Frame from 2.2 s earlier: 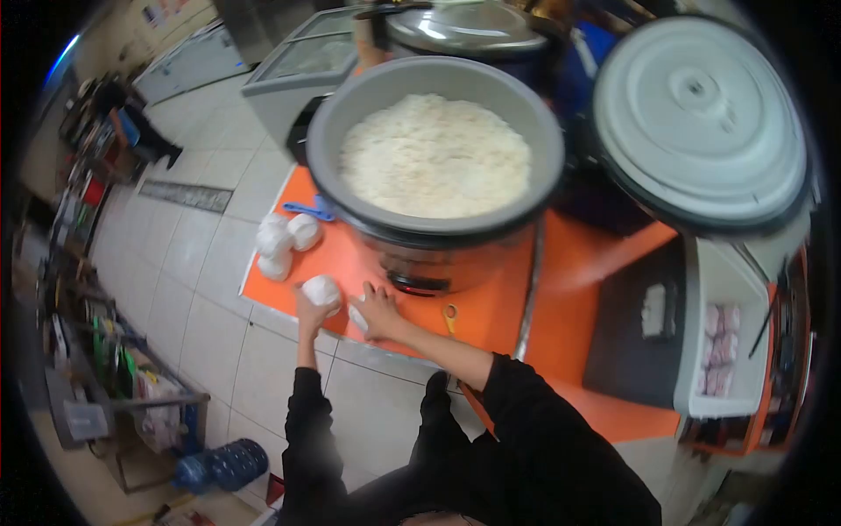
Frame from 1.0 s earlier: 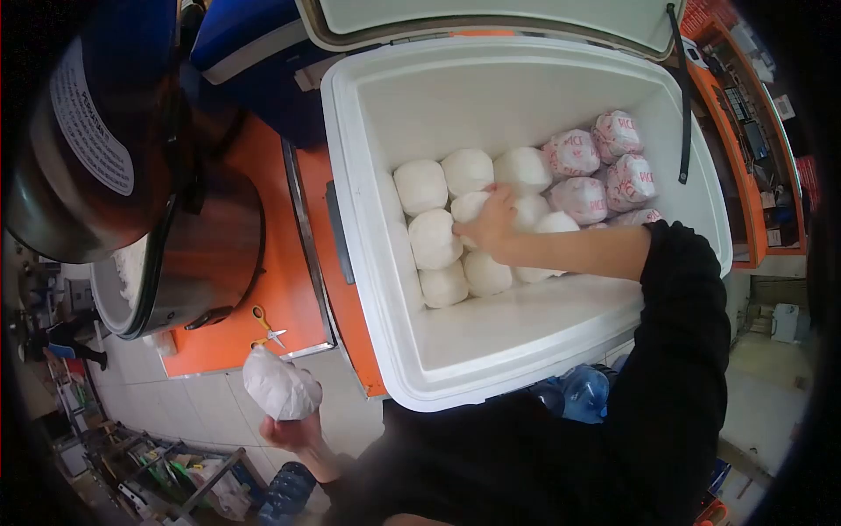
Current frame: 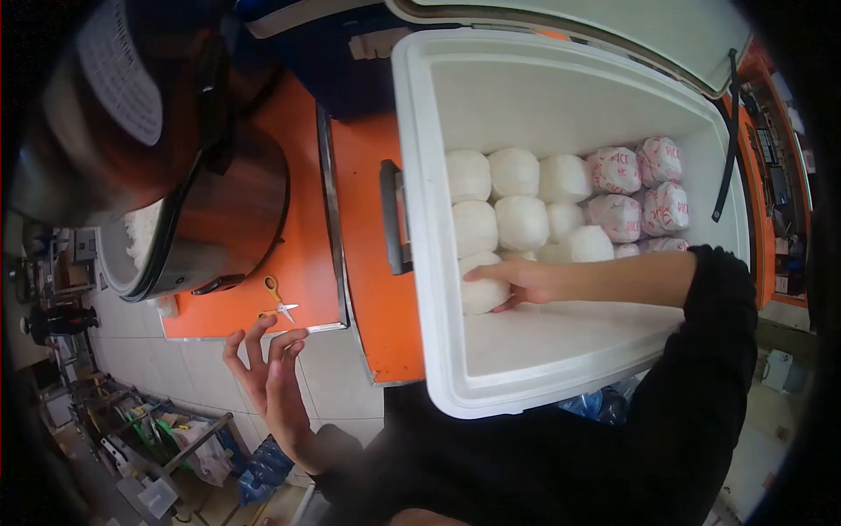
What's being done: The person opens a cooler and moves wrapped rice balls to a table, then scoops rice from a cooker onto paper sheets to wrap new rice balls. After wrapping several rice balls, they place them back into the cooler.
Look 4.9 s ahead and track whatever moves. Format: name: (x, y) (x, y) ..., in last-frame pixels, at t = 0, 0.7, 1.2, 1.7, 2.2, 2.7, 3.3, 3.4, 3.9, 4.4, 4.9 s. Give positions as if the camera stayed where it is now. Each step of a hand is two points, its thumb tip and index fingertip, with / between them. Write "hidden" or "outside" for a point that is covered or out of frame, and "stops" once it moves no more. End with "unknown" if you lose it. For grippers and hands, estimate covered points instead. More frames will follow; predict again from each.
white wrapped rice ball: (155, 283) (155, 283) (151, 280) (204, 335) (583, 522) (520, 271) (522, 273) stops
white wrapped rice ball: (155, 290) (155, 290) (151, 288) (178, 371) (274, 390) (314, 381) (312, 371) (315, 370) (487, 155) hidden hidden
left hand: (277, 362)/(240, 323) (179, 355)/(177, 352) (161, 291)/(141, 291) (178, 384)/(160, 362) (272, 441)/(234, 356) (312, 412)/(268, 338) (316, 418)/(247, 315) (348, 433)/(224, 310) (351, 346)/(232, 303) (192, 348)/(175, 355) (184, 305)/(164, 312)
right hand: (469, 276)/(471, 272) (464, 312)/(482, 295) (166, 298)/(150, 278) (212, 346)/(203, 324) outside/(579, 422) (509, 300)/(527, 248) (525, 292)/(536, 246) (525, 278)/(526, 237) (500, 144)/(501, 148) (517, 182)/(526, 161) (385, 237)/(398, 190)

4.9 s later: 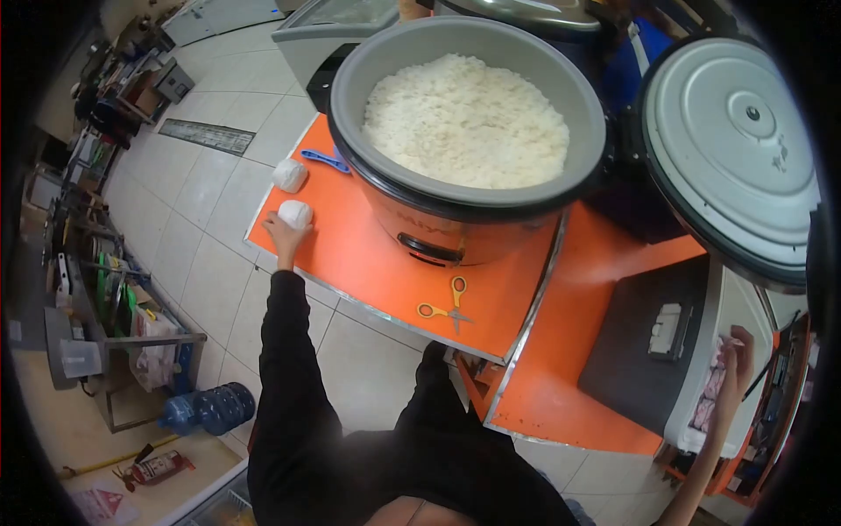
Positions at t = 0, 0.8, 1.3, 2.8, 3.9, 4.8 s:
white wrapped rice ball: (294, 216) (730, 350) hidden (738, 355) hidden hidden
white wrapped rice ball: (289, 175) hidden hidden (724, 380) hidden hidden
left hand: (312, 227)/(278, 214) (651, 409)/(670, 373) (347, 249)/(314, 245) (704, 437)/(728, 415) (245, 358)/(223, 368) (59, 356)/(60, 356)
right hand: (725, 347)/(729, 331) (735, 352)/(730, 340) (688, 311)/(679, 310) (739, 384)/(719, 364) (477, 420)/(477, 407) (117, 358)/(122, 364)

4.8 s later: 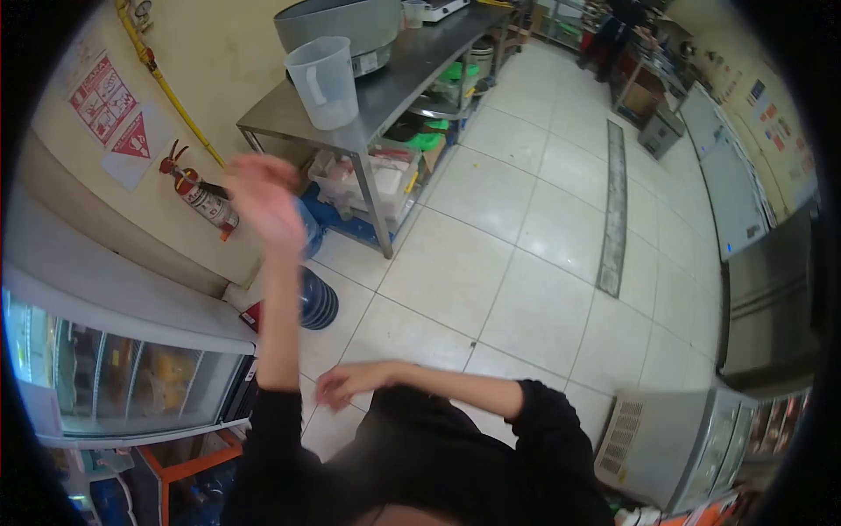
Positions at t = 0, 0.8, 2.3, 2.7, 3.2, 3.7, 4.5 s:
clear plastic pack of wrapping paper: hidden (393, 175) (390, 193) (440, 169) (536, 266) outside outside
left hand: (267, 174)/(274, 172) (455, 129)/(461, 142) (375, 180)/(370, 189) (412, 155)/(411, 164) (550, 206)/(552, 209) outside outside
right hand: (335, 397)/(327, 397) (400, 177)/(401, 178) (391, 183)/(392, 187) (476, 151)/(476, 155) (534, 314)/(525, 316) outside outside

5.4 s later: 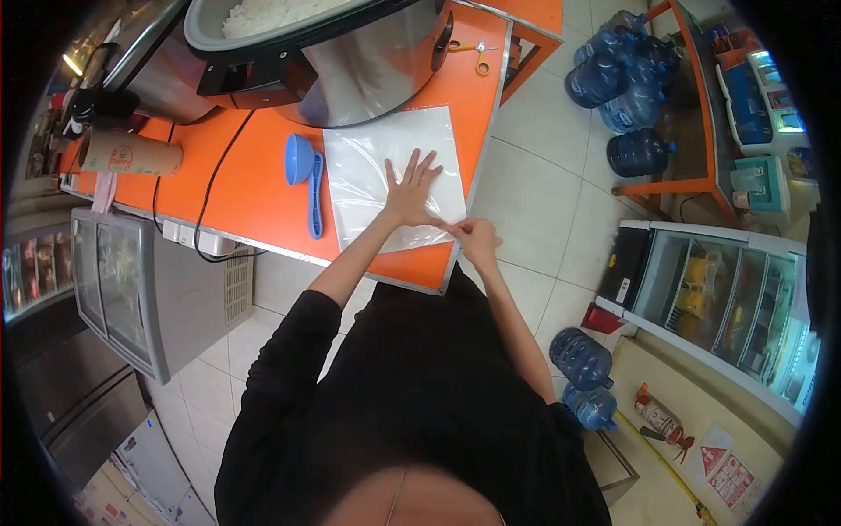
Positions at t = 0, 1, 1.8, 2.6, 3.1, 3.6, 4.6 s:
left hand: (445, 230)/(437, 166) (383, 260)/(384, 243) (381, 230)/(374, 225) (407, 227)/(402, 221) (403, 237)/(399, 229) (397, 239)/(396, 230) (396, 264)/(393, 260)
right hand: (447, 229)/(454, 231) (415, 273)/(411, 263) (420, 263)/(419, 254) (422, 258)/(413, 242) (425, 258)/(421, 251) stops

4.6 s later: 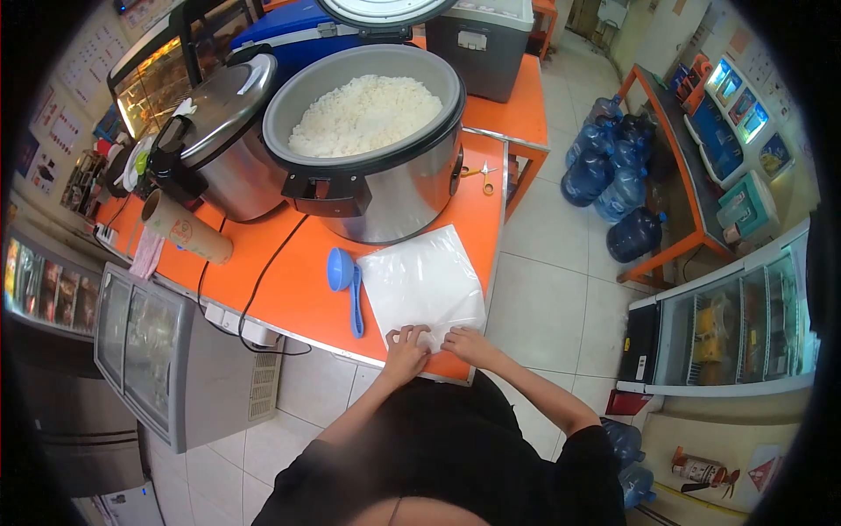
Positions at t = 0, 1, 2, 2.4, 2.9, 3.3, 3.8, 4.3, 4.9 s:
blue plastic rice scoop: (347, 279) (347, 279) (347, 279) (347, 279) (356, 288) (410, 329) (386, 88) (405, 119) (323, 159)
clear plastic pack of wrapping paper: (422, 287) (429, 324) (296, 437) (245, 311) (259, 288) stops
stack of white paper sheets: hidden hidden (429, 329) (392, 301) (397, 297) (388, 305) (349, 281) stops
left hand: (429, 357)/(426, 353) (411, 368)/(401, 331) (233, 444)/(206, 425) (201, 291)/(200, 280) (263, 243)/(250, 228) (363, 321)/(371, 282) (320, 233)/(274, 187) (326, 213)/(272, 164) (325, 205)/(270, 158)
right hand: (451, 351)/(447, 347) (447, 360)/(445, 347) (457, 281)/(455, 276) (419, 252)/(426, 241) (346, 298)/(363, 287) (408, 336)/(407, 339) (405, 89)/(397, 69) (417, 113)/(418, 108) (343, 152)/(342, 149)

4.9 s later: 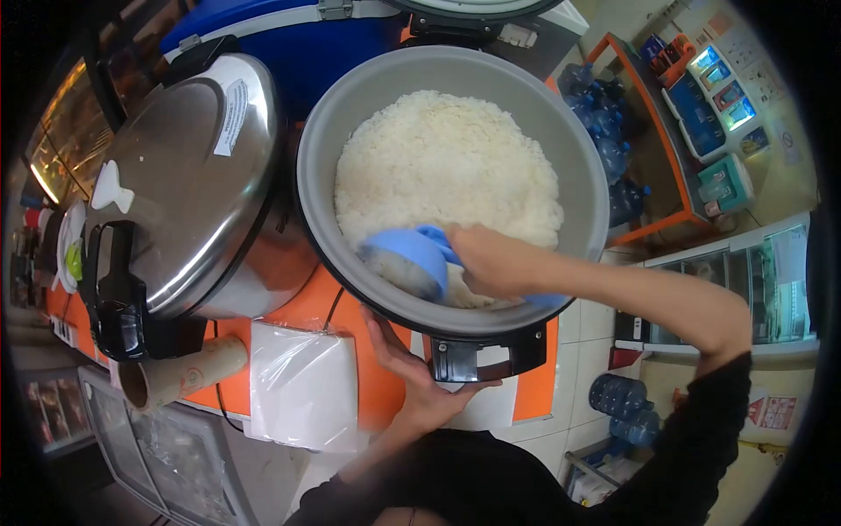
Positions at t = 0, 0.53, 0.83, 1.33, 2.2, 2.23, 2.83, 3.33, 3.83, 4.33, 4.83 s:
blue plastic rice scoop: (414, 259) (423, 217) (449, 195) (416, 264) (525, 389) (520, 387) (532, 339) (535, 311) stops
rice portion in white paper sheet: hidden hidden hidden hidden (521, 379) (509, 377) (466, 376) (470, 381) (472, 385) (468, 391) (463, 398)
left hand: (501, 375)/(378, 319) (479, 395)/(450, 338) (485, 370)/(391, 321) (485, 404)/(445, 339) (435, 419)/(431, 356) (436, 419)/(431, 357) (428, 363)/(430, 342) (441, 345)/(438, 334) (429, 358)/(432, 352) (419, 385)/(426, 372) (466, 424)/(479, 397)
right hand: (477, 268)/(462, 254) (483, 218)/(464, 189) (488, 208)/(477, 182) (465, 271)/(455, 251) (523, 418)/(524, 391) (515, 412)/(522, 383) (529, 360)/(541, 347) (496, 336)/(496, 323) (490, 353)/(484, 348) (486, 408)/(477, 397) (489, 436)/(477, 429)

